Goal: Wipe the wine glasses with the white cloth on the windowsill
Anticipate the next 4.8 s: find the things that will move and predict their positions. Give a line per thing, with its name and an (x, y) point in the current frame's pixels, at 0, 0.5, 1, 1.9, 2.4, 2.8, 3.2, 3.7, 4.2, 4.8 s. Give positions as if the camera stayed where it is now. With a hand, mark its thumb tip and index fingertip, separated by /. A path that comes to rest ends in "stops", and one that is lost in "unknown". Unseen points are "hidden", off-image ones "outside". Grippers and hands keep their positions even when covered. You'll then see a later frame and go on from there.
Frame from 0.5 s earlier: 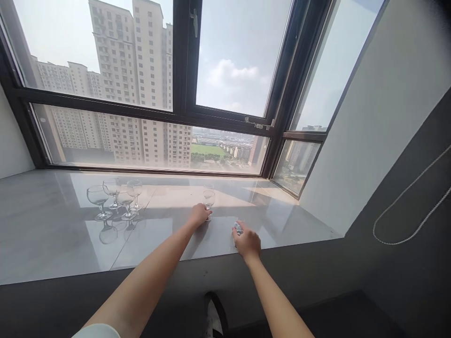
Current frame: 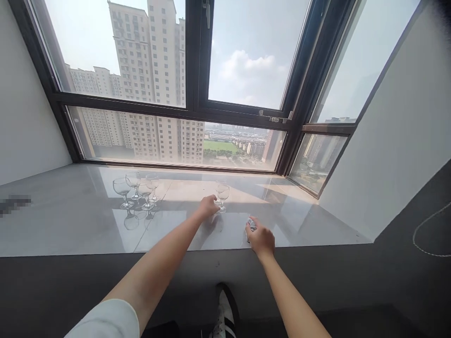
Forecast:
white cloth: (251, 226) (251, 227) (251, 227) (252, 226) (233, 223) (159, 199) (155, 208) (150, 214) (154, 209) (157, 207)
clear wine glass: (145, 193) (145, 193) (146, 196) (170, 219) (171, 221) (169, 208) (169, 212) (170, 214) stops
left hand: (218, 209)/(216, 202) (139, 212)/(134, 213) (150, 207)/(148, 207) (169, 234)/(169, 230) (168, 235)/(169, 230) (168, 236)/(168, 233) (167, 237)/(167, 234) (166, 236)/(166, 236) (167, 236)/(166, 237) (167, 236)/(168, 229)
right hand: (249, 224)/(251, 219) (248, 224)/(251, 220) (249, 224)/(251, 220) (248, 225)/(251, 220) (233, 227)/(236, 212) (165, 206)/(162, 184) (157, 214)/(161, 192) (150, 210)/(156, 184) (145, 214)/(152, 190) (136, 225)/(149, 197)

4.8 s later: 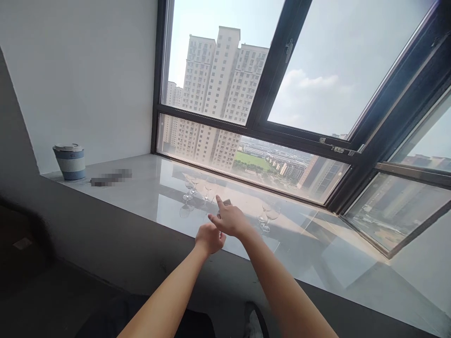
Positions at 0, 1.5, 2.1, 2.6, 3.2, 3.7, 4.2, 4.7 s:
white cloth: (225, 206) (230, 205) (222, 226) (224, 235) (286, 247) (303, 251) (304, 253) (304, 255)
clear wine glass: (225, 216) (227, 216) (210, 212) (212, 212) (213, 212) (213, 210) (213, 206) (254, 216)
left hand: (221, 232)/(220, 226) (220, 231)/(220, 230) (218, 218)/(216, 226) (218, 219)/(216, 225) (220, 220)/(217, 227) (221, 219)/(217, 226) (221, 219)/(216, 226) (252, 231)/(247, 232)
right hand: (210, 214)/(218, 195) (239, 197)/(240, 189) (229, 216)/(231, 212) (231, 223)/(238, 215) (282, 249)/(293, 236) (303, 251)/(305, 242) (302, 257)/(311, 244) (303, 257)/(311, 245)

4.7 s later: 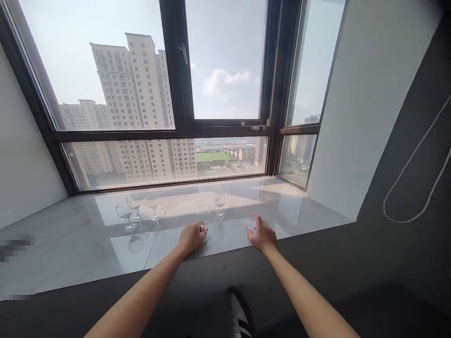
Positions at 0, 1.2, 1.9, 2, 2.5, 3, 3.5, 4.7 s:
white cloth: (252, 225) (253, 225) (252, 225) (252, 226) (252, 227) (253, 226) (252, 227) (207, 218)
clear wine glass: (204, 214) (221, 211) (221, 216) stops
clear wine glass: (125, 213) (125, 213) (125, 213) (125, 213) (126, 215) (128, 214) (176, 227) (177, 227)
left hand: (206, 229)/(203, 233) (227, 219)/(221, 222) (226, 224)/(217, 219) (217, 224)/(210, 221) (135, 223)/(128, 225) (139, 223)/(135, 226) (181, 239)/(179, 240) (179, 240)/(178, 239)
right hand: (252, 228)/(254, 214) (252, 227)/(255, 215) (252, 228)/(254, 215) (252, 228)/(254, 215) (252, 228)/(255, 216) (253, 228)/(255, 216) (252, 227)/(255, 214) (205, 215)/(215, 205)

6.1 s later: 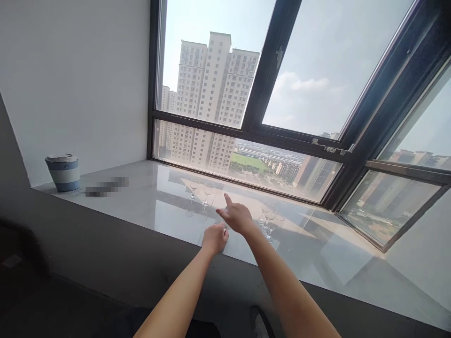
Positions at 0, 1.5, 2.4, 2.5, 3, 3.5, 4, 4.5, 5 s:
white cloth: (228, 212) (228, 213) (221, 216) (222, 214) (219, 229) (246, 250) (296, 253) stops
clear wine glass: (225, 219) (227, 217) (214, 214) (213, 215) (204, 212) (204, 211) (217, 214) (236, 207) (253, 204)
left hand: (225, 231)/(224, 229) (225, 232)/(226, 230) (223, 225)/(224, 224) (224, 224)/(224, 225) (217, 215)/(215, 223) (218, 217)/(217, 227) (224, 223)/(222, 227) (234, 221)/(232, 224) (252, 215)/(249, 216)
right hand: (219, 209)/(226, 194) (232, 204)/(229, 199) (228, 210)/(231, 203) (230, 208)/(233, 201) (225, 221)/(228, 214) (250, 245)/(254, 231) (296, 254)/(303, 245) stops

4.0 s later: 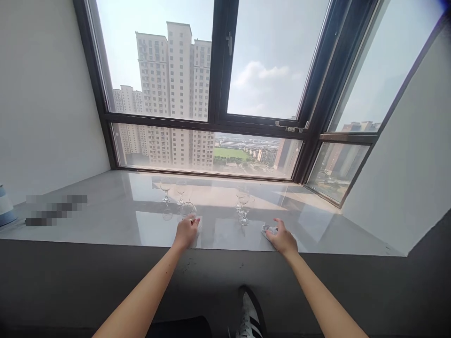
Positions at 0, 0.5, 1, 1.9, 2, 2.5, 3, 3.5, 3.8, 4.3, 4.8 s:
white cloth: (269, 230) (270, 230) (271, 229) (271, 230) (271, 231) (271, 230) (271, 230) (271, 231) (272, 231) (237, 221) (190, 212)
clear wine glass: (189, 212) (210, 201) (228, 194) (228, 198) stops
clear wine glass: (180, 192) (180, 192) (180, 192) (182, 190) (182, 191) (186, 189) (207, 214) (202, 214) (201, 215) (201, 215) (193, 213)
left hand: (198, 219)/(197, 223) (211, 214)/(209, 218) (228, 205)/(226, 206) (191, 203)/(186, 200) (187, 204)/(183, 201) (191, 201)/(190, 200) (211, 234)/(211, 234) (206, 231)/(204, 235) (204, 232)/(203, 236) (203, 234)/(204, 236) (203, 233)/(205, 225)
right hand: (268, 230)/(274, 221) (270, 229)/(275, 221) (271, 228)/(275, 222) (271, 228)/(275, 224) (270, 228)/(275, 225) (270, 228)/(274, 225) (270, 228)/(274, 226) (269, 229)/(275, 224) (272, 229)/(282, 223) (241, 219)/(244, 210) (194, 206)/(195, 190)

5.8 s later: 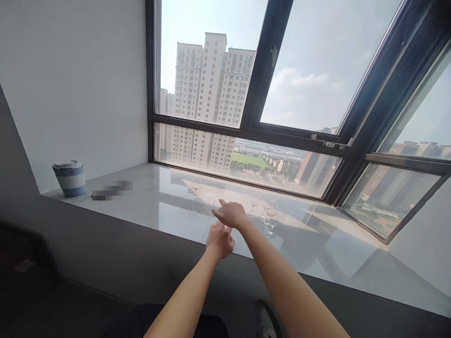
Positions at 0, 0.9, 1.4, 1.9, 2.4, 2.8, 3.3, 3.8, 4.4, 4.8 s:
white cloth: (223, 213) hidden hidden (235, 206) (238, 210) (223, 217) (228, 215) (276, 250) (288, 253) (290, 253)
clear wine glass: (223, 218) (223, 219) (225, 219) (225, 219) (225, 220) (216, 222) (218, 222) (217, 223) (221, 213) (235, 209)
left hand: (230, 237)/(232, 229) (236, 239)/(234, 223) (237, 239)/(234, 224) (237, 239)/(234, 227) (237, 239)/(233, 228) (233, 243)/(235, 224) (235, 238)/(231, 228) (235, 237)/(233, 221) (236, 237)/(236, 225) (246, 233)/(242, 224)
right hand: (213, 210)/(220, 202) (215, 207)/(222, 200) (222, 204)/(224, 198) (249, 197)/(246, 195) (247, 202)/(248, 199) (227, 210)/(231, 203) (233, 209)/(235, 201) (276, 241)/(277, 245) (295, 246)/(295, 249) (295, 246)/(295, 250)

